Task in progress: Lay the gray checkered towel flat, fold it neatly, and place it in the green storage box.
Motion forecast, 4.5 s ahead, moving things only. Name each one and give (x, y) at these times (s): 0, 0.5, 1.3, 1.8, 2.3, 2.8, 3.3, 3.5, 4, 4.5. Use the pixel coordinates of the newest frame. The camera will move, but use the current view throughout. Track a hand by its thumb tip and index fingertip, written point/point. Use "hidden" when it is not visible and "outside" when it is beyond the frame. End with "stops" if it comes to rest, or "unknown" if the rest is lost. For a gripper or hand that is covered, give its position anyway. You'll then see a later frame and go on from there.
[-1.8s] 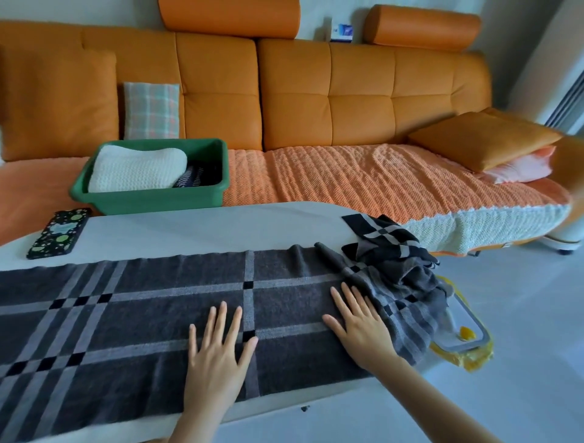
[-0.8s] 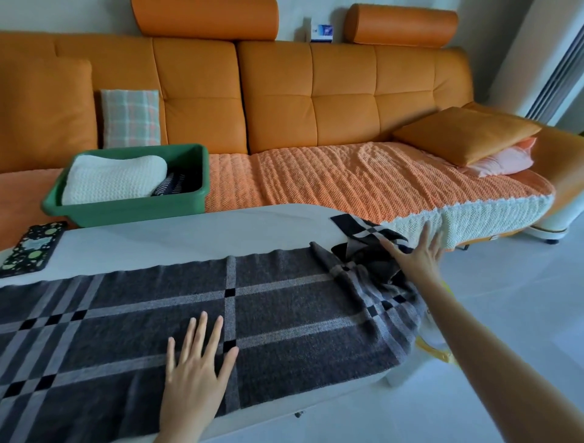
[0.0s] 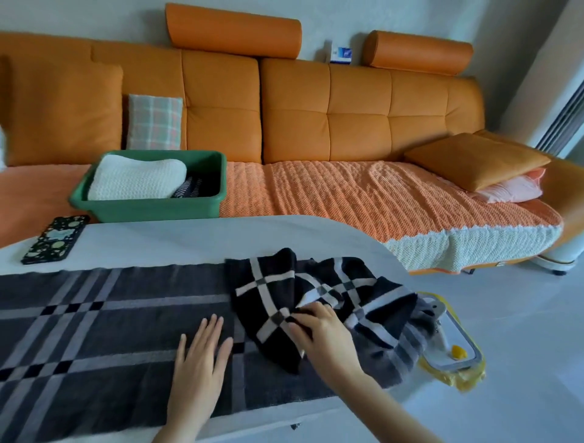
gray and black checkered towel: (242, 320) (241, 330) (236, 329) (206, 340) (206, 344) (176, 345) (136, 337) (139, 341) (94, 333) (113, 348)
left hand: (232, 336)/(221, 311) (244, 297)/(224, 290) (209, 257)/(212, 260) (139, 334)/(124, 324) (109, 329)/(108, 311) (105, 332)/(101, 343) outside outside outside outside
right hand: (289, 320)/(289, 314) (298, 341)/(296, 338) (288, 328)/(283, 326) (214, 309)/(208, 299) (128, 307)/(133, 306) (15, 243)/(28, 247) outside (19, 293)/(31, 283) outside outside

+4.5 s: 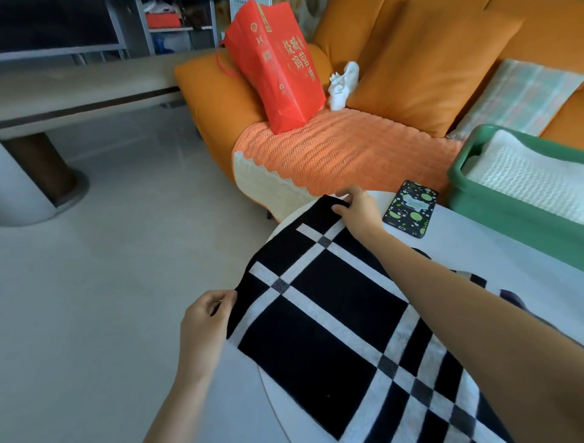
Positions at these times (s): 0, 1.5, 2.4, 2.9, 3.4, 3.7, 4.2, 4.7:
gray and black checkered towel: (379, 343) (468, 392) (464, 396) outside outside outside outside outside
left hand: (232, 290)/(239, 294) (420, 361)/(404, 322) (423, 361)/(404, 317) outside outside outside outside outside
right hand: (335, 203)/(339, 193) (569, 323)/(583, 335) (574, 324)/(582, 318) outside outside outside outside outside

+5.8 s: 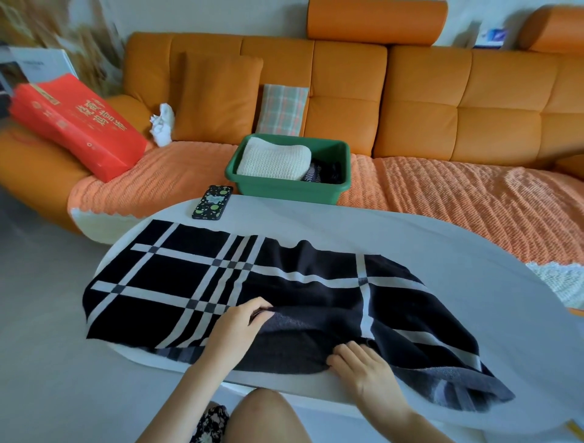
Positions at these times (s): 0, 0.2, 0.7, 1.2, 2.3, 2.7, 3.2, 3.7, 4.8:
gray and black checkered towel: (283, 301) (286, 306) (284, 305) (276, 302) (250, 310) (254, 310) (260, 310) (255, 309) (260, 308)
left hand: (271, 310)/(274, 306) (281, 315)/(282, 313) (275, 292)/(267, 268) (274, 300)/(256, 284) (241, 291)/(240, 275) (243, 293)/(239, 274) (251, 295)/(249, 275) (290, 300)/(282, 290) (311, 320)/(303, 306)
right hand: (345, 362)/(334, 365) (353, 369)/(340, 371) (370, 271)/(386, 253) (385, 249)/(387, 256) (339, 269)/(347, 284) (407, 264)/(407, 268) (426, 279)/(427, 285) (411, 272)/(417, 276) (445, 357)/(447, 361)

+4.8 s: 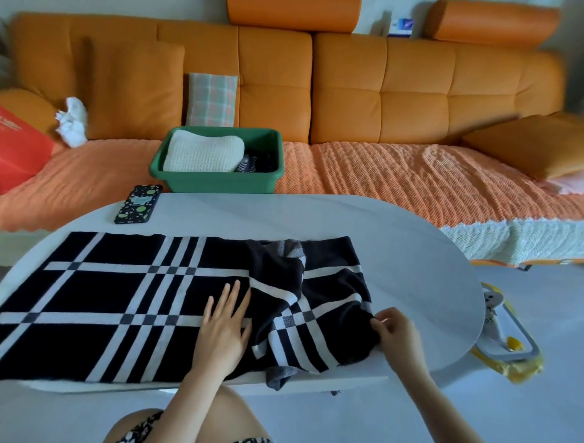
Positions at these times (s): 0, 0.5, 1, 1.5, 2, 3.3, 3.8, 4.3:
gray and black checkered towel: (196, 306) (194, 305) (233, 306) (250, 306) (244, 306) (248, 305) (248, 304) (255, 307)
left hand: (249, 309)/(243, 297) (247, 311)/(245, 284) (251, 311)/(247, 286) (257, 310)/(248, 283) (290, 301)/(280, 289) (309, 301)/(305, 283) (322, 377)/(322, 345) (312, 333)/(311, 334)
right hand: (374, 319)/(375, 322) (262, 301)/(288, 278) (432, 275)/(426, 270) (408, 278)/(417, 264) (324, 257)/(328, 249) (365, 259)/(369, 248) (418, 363)/(409, 354) (432, 340)/(429, 335)

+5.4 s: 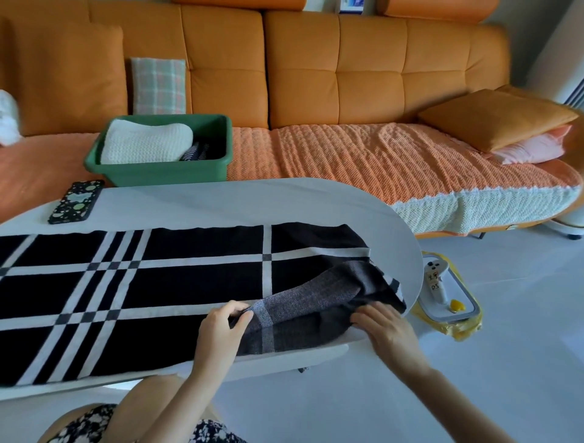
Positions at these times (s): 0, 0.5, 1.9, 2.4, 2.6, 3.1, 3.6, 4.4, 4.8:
gray and black checkered towel: (201, 297) (202, 298) (202, 302) (206, 300) (207, 300) (210, 299) (215, 296) (228, 296) (228, 296)
left hand: (250, 312)/(252, 313) (263, 296)/(270, 316) (255, 285)/(247, 273) (256, 292)/(247, 274) (256, 289)/(247, 273) (258, 288)/(247, 270) (257, 291)/(246, 271) (264, 288)/(247, 264) (263, 286)/(249, 262)
right hand: (359, 320)/(354, 320) (393, 289)/(388, 283) (308, 235)/(312, 228) (362, 193)/(359, 200) (369, 207)/(379, 209) (391, 255)/(397, 264) (370, 270)/(372, 262) (372, 297)/(375, 268) (365, 292)/(378, 263)

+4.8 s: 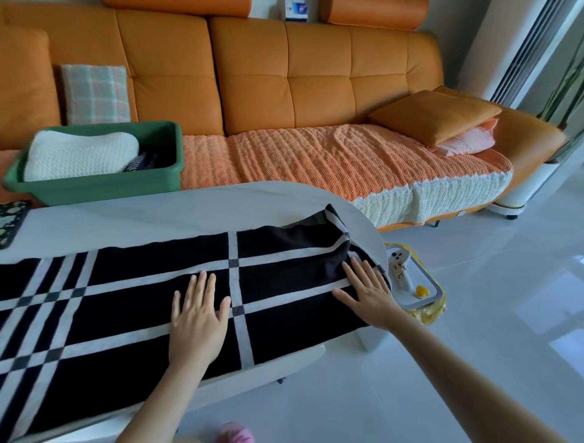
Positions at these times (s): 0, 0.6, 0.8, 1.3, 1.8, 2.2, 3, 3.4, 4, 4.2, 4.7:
gray and black checkered towel: (187, 315) (187, 315) (187, 315) (222, 307) (230, 308) (231, 308) (243, 286) (238, 291) (238, 291) (238, 291) (230, 298)
left hand: (226, 297)/(209, 273) (224, 293)/(209, 268) (224, 292)/(210, 271) (259, 230)/(255, 218) (253, 223)/(255, 222) (247, 227)/(245, 218) (327, 203)/(323, 205) (327, 204)/(325, 195) (327, 238)/(316, 220) (327, 266)/(315, 250) (306, 265)/(305, 248)
right hand: (334, 289)/(344, 259) (333, 289)/(343, 259) (335, 284)/(342, 257) (322, 219)/(314, 212) (332, 214)/(334, 212) (337, 197)/(342, 201) (370, 236)/(371, 250) (349, 229)/(356, 213) (355, 240)/(362, 217) (353, 274)/(352, 250) (387, 277)/(389, 284)

